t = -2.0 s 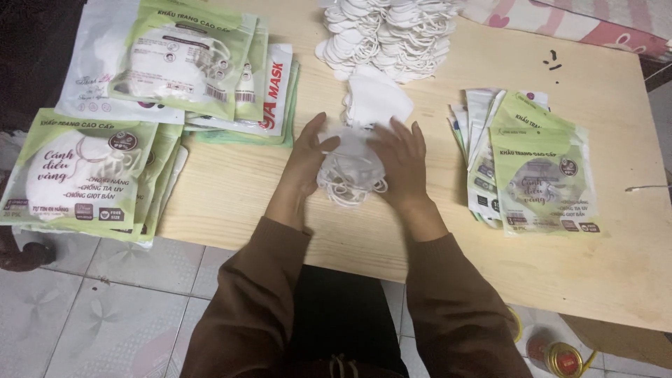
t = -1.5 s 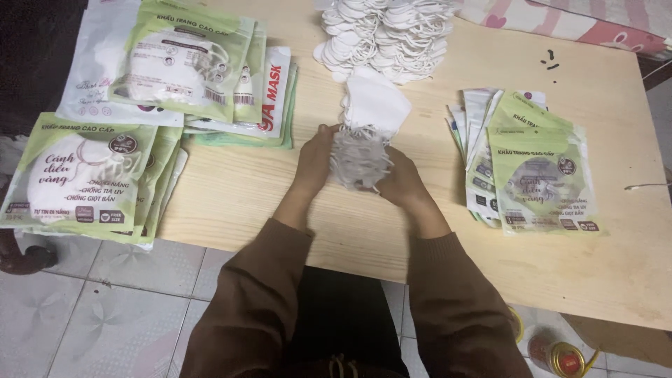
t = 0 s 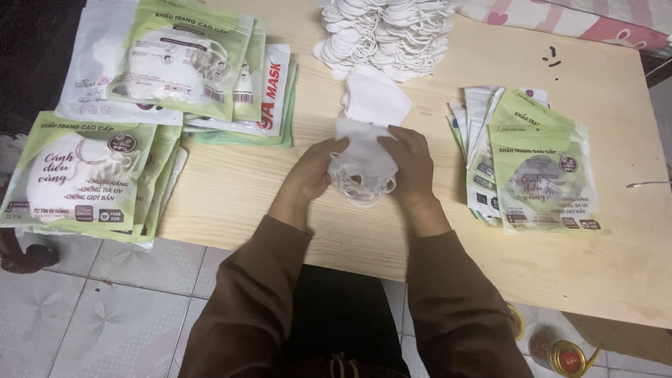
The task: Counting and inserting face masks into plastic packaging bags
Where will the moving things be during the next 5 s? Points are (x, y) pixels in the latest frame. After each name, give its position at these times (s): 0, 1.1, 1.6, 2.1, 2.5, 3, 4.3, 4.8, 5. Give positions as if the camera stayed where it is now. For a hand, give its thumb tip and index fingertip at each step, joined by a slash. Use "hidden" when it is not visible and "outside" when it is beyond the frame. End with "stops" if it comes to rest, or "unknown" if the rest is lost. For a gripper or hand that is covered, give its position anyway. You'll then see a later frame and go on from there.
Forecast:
stack of white face masks: (362, 163) (343, 168) (336, 166) (335, 165) (338, 168) stops
left hand: (351, 139)/(355, 139) (316, 122)/(342, 132) (315, 122)/(336, 143) (314, 125)/(338, 136) (319, 122)/(341, 138) stops
right hand: (378, 160)/(380, 141) (336, 181)/(349, 163) (350, 169)/(351, 155) (364, 158)/(368, 130) (345, 175)/(350, 158) (363, 161)/(355, 141) (350, 168)/(351, 147) (343, 180)/(349, 148) (346, 173)/(350, 146)

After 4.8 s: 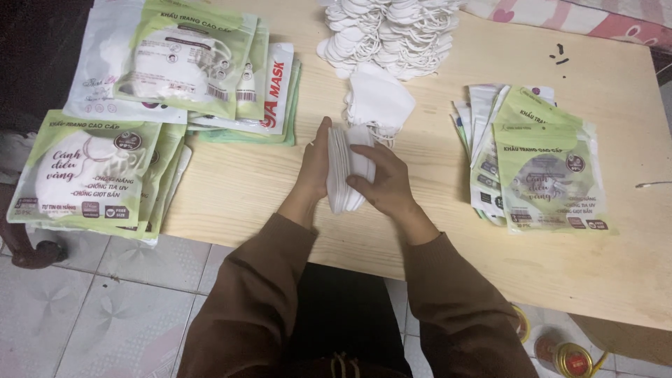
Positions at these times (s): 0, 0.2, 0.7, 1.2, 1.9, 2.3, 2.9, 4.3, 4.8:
stack of white face masks: (346, 168) (346, 168) (346, 168) (347, 168) (347, 168) (347, 168) (347, 168) (371, 147) (375, 147)
left hand: (327, 120)/(342, 137) (327, 120)/(344, 136) (326, 122)/(342, 136) (325, 117)/(345, 138) (326, 121)/(343, 139) (330, 117)/(344, 136) (332, 116)/(342, 137) (367, 167)/(362, 140) (365, 165)/(363, 137)
right hand: (347, 179)/(354, 147) (350, 172)/(355, 145) (349, 173)/(353, 145) (362, 163)/(363, 133) (363, 165)/(361, 138) (347, 173)/(352, 145) (359, 164)/(350, 145) (376, 172)/(386, 128) (375, 165)/(385, 136)

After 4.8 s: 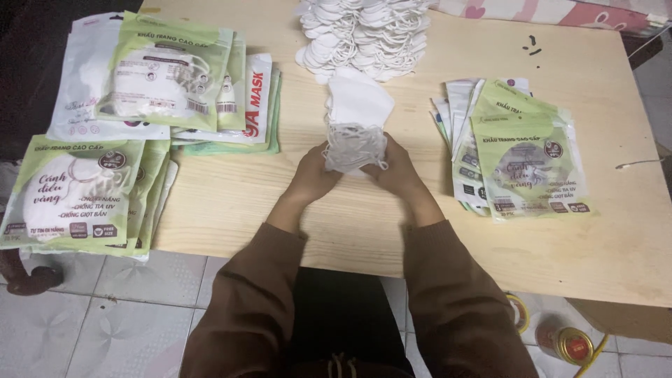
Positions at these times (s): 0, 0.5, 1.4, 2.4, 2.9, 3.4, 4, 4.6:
stack of white face masks: (355, 148) (355, 136) (350, 144) (368, 134) (378, 129) (398, 146) (347, 218) (355, 228)
green plastic mask bag: (530, 167) (530, 167) (546, 167) (462, 101) (310, 214) (302, 210) (295, 200) (291, 205)
left hand: (346, 166)/(343, 140) (351, 160)/(335, 140) (514, 153)/(526, 110) (408, 105)/(405, 91) (332, 264)/(343, 250) (339, 230)/(332, 209) (328, 225)/(323, 220) (332, 223)/(330, 211)
right hand: (356, 166)/(363, 137) (365, 148)/(374, 128) (364, 149)/(372, 130) (367, 149)/(373, 128) (391, 145)/(403, 131) (405, 157)/(413, 142) (362, 220)/(365, 197) (364, 218)/(360, 203)

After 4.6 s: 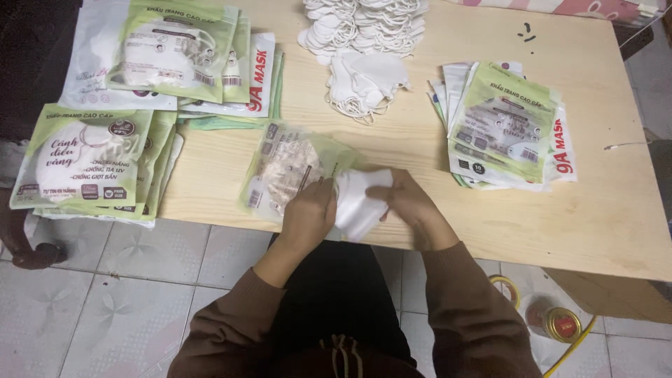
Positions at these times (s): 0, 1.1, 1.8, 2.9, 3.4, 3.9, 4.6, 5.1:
stack of white face masks: (355, 200) (352, 210) (332, 213) (330, 207) (305, 196) (335, 251) (336, 227) (344, 221)
green plastic mask bag: (294, 175) (301, 178) (301, 181) (299, 188) (314, 197) (341, 240) (335, 213) (345, 211)
left hand: (333, 193)/(331, 183) (338, 196)/(340, 184) (333, 199)/(332, 181) (328, 199)/(328, 183) (360, 221)/(359, 201) (325, 216)/(331, 218) (273, 186)/(286, 189) (292, 194)/(296, 200)
right hand: (363, 189)/(359, 176) (351, 198)/(350, 191) (345, 199)/(341, 184) (333, 200)/(331, 188) (335, 211)/(329, 213) (321, 238)/(313, 229) (366, 189)/(370, 176) (377, 180)/(381, 169)

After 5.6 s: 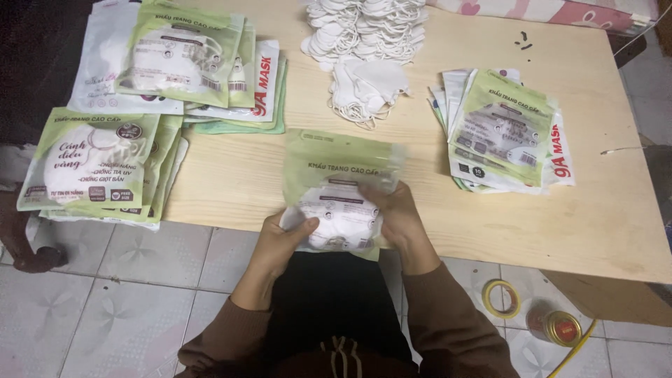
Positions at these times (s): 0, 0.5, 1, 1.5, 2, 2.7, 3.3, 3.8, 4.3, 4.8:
stack of white face masks: (338, 215) (319, 199) (41, 179) (72, 165) (70, 156) stops
green plastic mask bag: (341, 194) (326, 178) (53, 175) (84, 162) (84, 155) (80, 152) stops
loose pile of white face masks: (368, 91) (368, 91) (368, 91) (368, 91) (368, 91) (368, 91) (367, 91) (352, 133) (359, 132) (351, 148)
left hand: (324, 218)/(317, 212) (316, 233)/(311, 212) (40, 214)/(15, 200) (68, 204)/(59, 170) (62, 213)/(49, 159) (297, 148)/(291, 124) (300, 119)/(301, 110) (307, 123)/(309, 114) (324, 101)/(326, 97) (313, 106)/(324, 102)
right hand: (355, 191)/(361, 177) (336, 187)/(344, 166) (345, 186)/(341, 179) (345, 187)/(341, 177) (342, 186)/(339, 177) (358, 117)/(361, 106) (357, 119)/(346, 94) (359, 130)/(384, 89) (371, 125)/(400, 80) (391, 101)/(395, 97)

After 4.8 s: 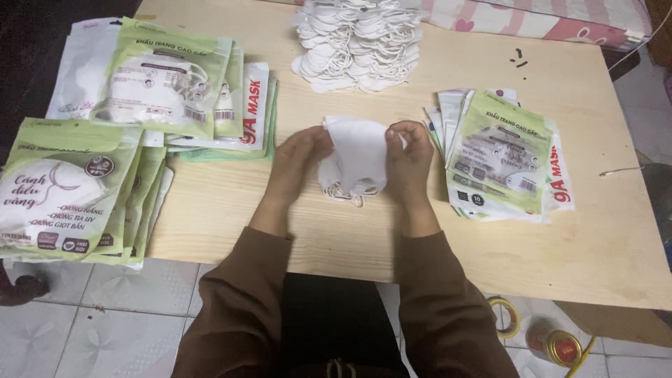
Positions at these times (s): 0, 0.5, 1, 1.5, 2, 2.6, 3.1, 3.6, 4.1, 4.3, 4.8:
loose pile of white face masks: (350, 175) (351, 158) (371, 130) (366, 127) stops
single white face mask: (357, 150) (301, 143) (326, 161) (328, 163) (316, 165) (318, 178) (315, 181) (315, 182) hidden hidden hidden
single white face mask: hidden hidden hidden (379, 136) (355, 171) (340, 171) (342, 174) (339, 176) (335, 169) stops
left hand: (310, 134)/(321, 127) (278, 128)/(285, 121) (306, 144)/(309, 139) (305, 146)/(314, 144) (305, 148)/(315, 144) (316, 152)/(326, 147) (314, 152)/(325, 147) (321, 155)/(328, 149) (304, 148)/(313, 144) (311, 148)/(318, 144) (311, 150)/(318, 145)
right hand: (391, 128)/(395, 124) (344, 162)/(370, 125) (369, 153)/(397, 111) (392, 137)/(395, 128) (373, 152)/(375, 140) (355, 150)/(359, 145) (357, 159)/(357, 146) (350, 164)/(349, 149) (376, 153)/(398, 127) (375, 155)/(393, 130) (382, 151)/(396, 137)

